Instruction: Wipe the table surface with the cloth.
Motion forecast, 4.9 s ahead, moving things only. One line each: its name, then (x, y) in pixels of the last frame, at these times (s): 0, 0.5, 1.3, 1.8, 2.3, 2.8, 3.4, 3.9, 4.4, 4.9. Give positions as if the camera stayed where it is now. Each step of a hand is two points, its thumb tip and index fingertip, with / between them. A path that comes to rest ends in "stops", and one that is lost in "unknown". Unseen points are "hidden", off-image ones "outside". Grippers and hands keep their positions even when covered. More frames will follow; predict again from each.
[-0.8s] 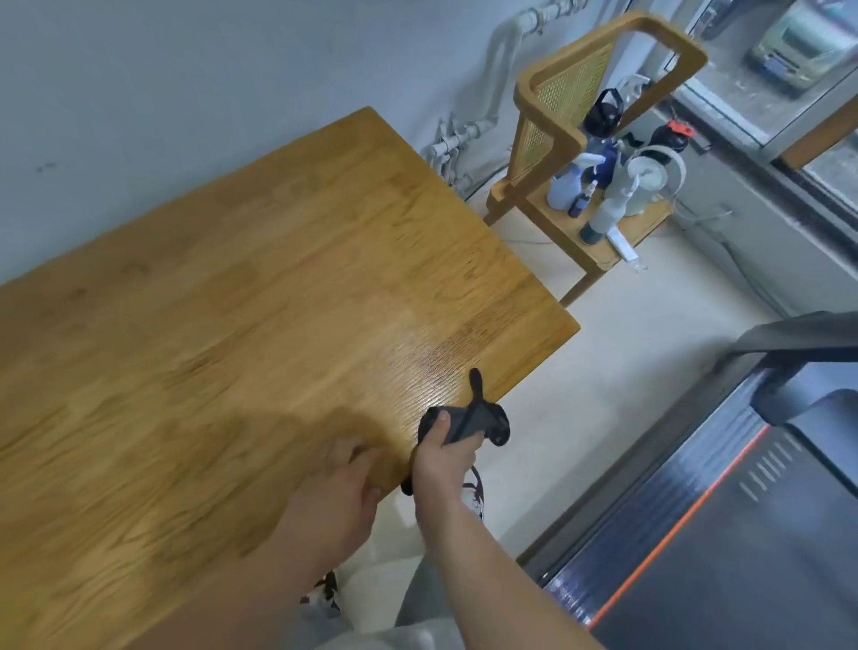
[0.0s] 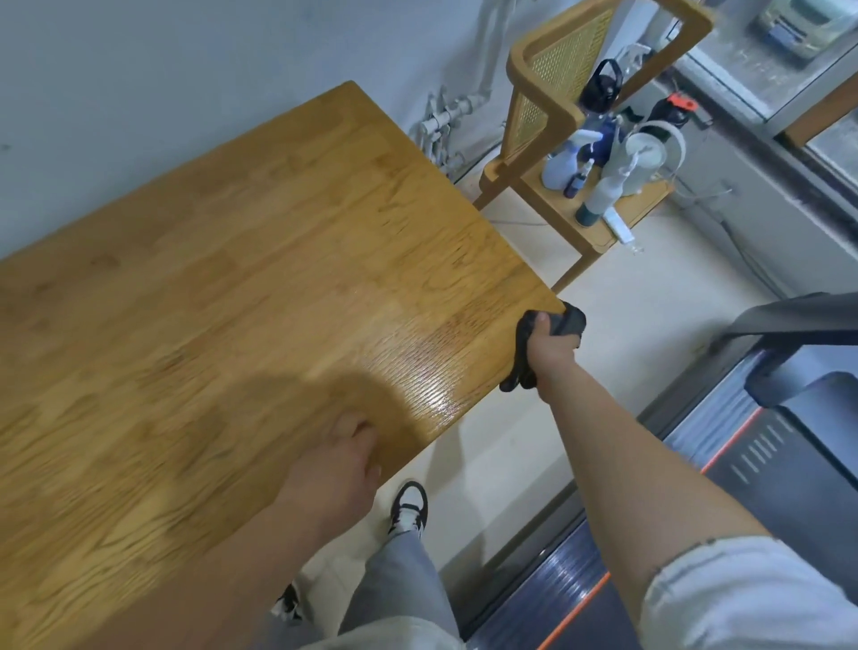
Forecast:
dark gray cloth with green underside: (543, 335) (387, 474) (192, 635) outside outside outside outside outside outside outside
left hand: (379, 457)/(377, 428) (203, 584)/(222, 546) outside outside outside outside outside outside outside outside
right hand: (543, 316)/(570, 338) (375, 466)/(404, 479) (183, 626)/(230, 640) outside (125, 622)/(89, 545) (126, 628)/(91, 552) (31, 561)/(36, 497) (9, 459)/outside (11, 456)/outside (15, 459)/outside

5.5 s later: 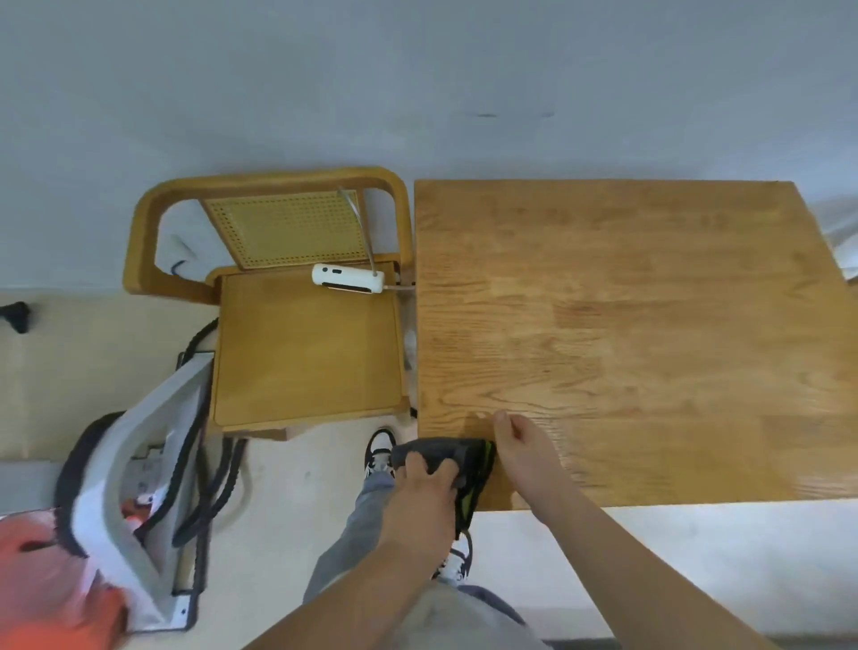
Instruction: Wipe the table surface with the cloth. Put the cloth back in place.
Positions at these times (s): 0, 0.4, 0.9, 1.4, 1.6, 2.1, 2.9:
dark gray cloth with green underside: (450, 472) (436, 574) outside outside outside outside outside
left hand: (446, 491)/(450, 472) (410, 569)/(413, 523) outside outside outside outside outside
right hand: (498, 408)/(492, 434) (403, 538)/(403, 519) outside outside outside outside outside

